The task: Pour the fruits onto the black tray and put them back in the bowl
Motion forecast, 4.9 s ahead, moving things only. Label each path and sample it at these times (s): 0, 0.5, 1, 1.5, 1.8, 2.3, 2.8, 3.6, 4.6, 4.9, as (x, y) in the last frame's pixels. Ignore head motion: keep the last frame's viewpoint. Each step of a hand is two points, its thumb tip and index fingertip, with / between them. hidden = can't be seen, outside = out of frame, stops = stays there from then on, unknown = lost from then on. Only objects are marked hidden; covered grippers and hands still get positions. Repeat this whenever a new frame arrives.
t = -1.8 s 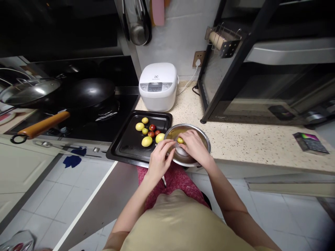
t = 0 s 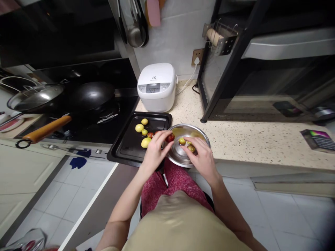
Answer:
mottled dark red jujube: (170, 137) (182, 146) stops
green jujube: (144, 132) (144, 132) (144, 132) (144, 132) (145, 133) (147, 135) (149, 137) (176, 143) (176, 146) (176, 146)
left hand: (172, 142)/(174, 133) (176, 153)/(181, 145) (171, 150)/(176, 146) (141, 140)/(148, 133) (138, 140)/(149, 132) (142, 139)/(148, 134) (150, 141)/(150, 134) (170, 151)/(173, 145) (148, 139)/(153, 135) (150, 136)/(155, 135)
right hand: (183, 146)/(181, 140) (182, 148)/(180, 145) (184, 148)/(182, 145) (192, 143)/(190, 142) (192, 143)/(190, 141) (197, 145)/(191, 141) (195, 143)/(189, 141) (177, 145)/(173, 143) (183, 145)/(178, 143) (188, 147)/(184, 145)

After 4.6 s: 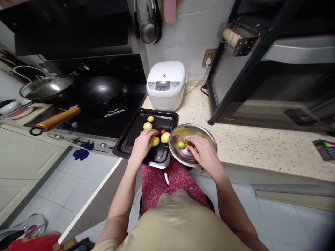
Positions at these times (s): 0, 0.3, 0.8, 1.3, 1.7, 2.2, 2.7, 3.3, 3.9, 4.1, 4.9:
reddish-brown jujube: (157, 133) (157, 133) (158, 129) (187, 150) (192, 151) (191, 154) stops
red jujube: (163, 132) (163, 132) (163, 132) (163, 132) (163, 132) (163, 132) (163, 132) (168, 131) (174, 129) (181, 136) (181, 139)
left hand: (154, 136)/(159, 133) (156, 133)/(161, 133) (158, 133)/(161, 127) (188, 155)/(190, 147) (186, 157)/(188, 150) (184, 156)/(186, 153) (167, 139)/(171, 136) (160, 134)/(167, 131) (174, 133)/(179, 130) (179, 138)/(183, 140) (169, 127)/(174, 125)
right hand: (190, 145)/(184, 143) (195, 147)/(190, 145) (193, 150)/(187, 150) (187, 153)/(186, 146) (189, 154)/(188, 149) (190, 158)/(186, 152) (191, 154)/(189, 149) (202, 149)/(201, 148) (203, 148)/(201, 148) (201, 150)/(200, 149) (200, 150)/(199, 149)

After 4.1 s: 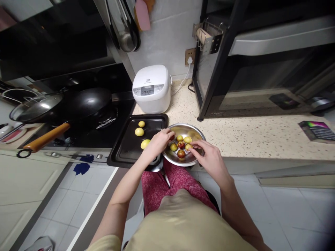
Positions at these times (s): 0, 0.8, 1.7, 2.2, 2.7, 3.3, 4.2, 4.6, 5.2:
oval yellow jujube: (141, 124) (141, 124) (146, 123) (172, 149) (177, 151) (178, 153) stops
large yellow fruit: (146, 144) (146, 144) (146, 144) (146, 144) (146, 144) (146, 144) (147, 144) (156, 145) (177, 145)
left hand: (170, 139)/(174, 140) (159, 129)/(163, 126) (146, 126)/(147, 121) (175, 154)/(178, 146) (177, 155)/(179, 147) (178, 154)/(179, 149) (149, 147)/(148, 139) (161, 149)/(158, 139) (173, 155)/(174, 142)
right hand: (190, 147)/(189, 147) (189, 148)/(189, 147) (189, 150)/(187, 150) (180, 158)/(175, 157) (183, 156)/(178, 156) (187, 155)/(181, 152) (191, 149)/(185, 148) (190, 149)/(184, 148) (175, 149)/(175, 140)

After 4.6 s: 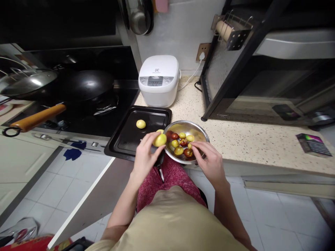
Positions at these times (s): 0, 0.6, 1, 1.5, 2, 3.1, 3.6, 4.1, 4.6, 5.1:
large yellow fruit: (160, 140) (181, 142) (180, 137) stops
large yellow fruit: (160, 132) (160, 132) (160, 132) (160, 132) (161, 135) (186, 143) (191, 139) stops
left hand: (164, 144)/(163, 134) (177, 152)/(179, 139) (167, 147)/(169, 135) (160, 142)/(159, 129) (160, 139)/(164, 129) (178, 152)/(180, 138) (171, 148)/(174, 137) (159, 139)/(159, 128) (143, 131)/(143, 119) (142, 131)/(144, 124)
right hand: (194, 148)/(189, 146) (179, 146)/(180, 137) (178, 137)/(178, 130) (178, 137)/(179, 129) (181, 137)/(181, 128) (183, 145)/(187, 136) (187, 138)/(190, 134) (187, 139)/(191, 132) (189, 140)/(194, 133) (196, 140)/(197, 132)

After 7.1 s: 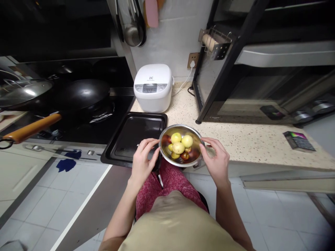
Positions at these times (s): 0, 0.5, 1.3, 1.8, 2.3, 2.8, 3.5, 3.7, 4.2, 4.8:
stainless steel bowl: (181, 145) (181, 146) (182, 145) (169, 133) (145, 129) (143, 127) (150, 123) (153, 120) (173, 118) (184, 142)
yellow jujube with brown spots: hidden hidden hidden (179, 133) (156, 134) (152, 131) (149, 134) (151, 137) stops
mottled dark red jujube: hidden hidden hidden hidden (154, 127) (150, 125) (149, 129) (150, 130) (148, 132) (148, 132)
green jujube: (171, 147) (170, 148) (171, 147) hidden hidden hidden hidden hidden (148, 141) (148, 141)
reddish-brown jujube: (185, 155) (185, 156) (185, 156) (175, 142) hidden hidden (151, 142) (155, 149) stops
oval yellow jujube: (175, 155) (175, 156) (175, 155) (166, 145) (149, 140) (147, 138) (145, 143) (150, 146) stops
large yellow fruit: (176, 138) (176, 139) (176, 139) (160, 129) hidden hidden hidden hidden hidden hidden
large yellow fruit: (187, 141) (188, 141) (187, 141) (172, 128) (138, 129) (137, 132) (135, 137) (136, 138) (136, 139) (140, 137)
large yellow fruit: (178, 148) (178, 148) (178, 148) (163, 138) (140, 141) (138, 144) (138, 147) stops
left hand: (159, 148)/(162, 142) (154, 149)/(158, 144) (157, 151)/(160, 141) (169, 152)/(162, 132) (147, 144)/(137, 128) (146, 144)/(131, 127) (146, 145)/(134, 129) (148, 146)/(135, 129) (147, 151)/(134, 132) (154, 152)/(160, 145)
right hand: (202, 144)/(200, 141) (205, 148)/(205, 145) (195, 148)/(195, 150) (187, 131)/(185, 136) (156, 119)/(156, 123) (147, 114)/(149, 115) (151, 109)/(152, 109) (154, 108)/(154, 106) (188, 111)/(187, 112) (199, 140)/(198, 142)

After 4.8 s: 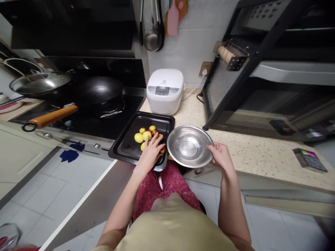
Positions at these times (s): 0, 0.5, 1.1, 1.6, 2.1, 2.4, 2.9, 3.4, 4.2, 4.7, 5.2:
reddish-brown jujube: (162, 150) (162, 145) (178, 153) (190, 145) stops
oval yellow jujube: (156, 146) (156, 146) (156, 146) (156, 146) (158, 149) (158, 149) (173, 151) (197, 150) (193, 149) stops
left hand: (160, 153)/(166, 146) (162, 148)/(164, 140) (177, 156)/(178, 150) (161, 149)/(163, 142) (157, 151)/(161, 146) (156, 151)/(159, 146) (171, 156)/(175, 147) (175, 157)/(181, 150) (156, 144)/(158, 139) (155, 147)/(159, 138) (158, 148)/(164, 145)
right hand: (206, 146)/(205, 148) (204, 144)/(201, 145) (175, 156)/(176, 149) (190, 147)/(188, 144) (189, 146)/(188, 141) (191, 144)/(189, 140) (174, 156)/(173, 147) (193, 152)/(192, 146) (195, 151)/(191, 148) (190, 153)/(186, 150) (192, 156)/(187, 153)

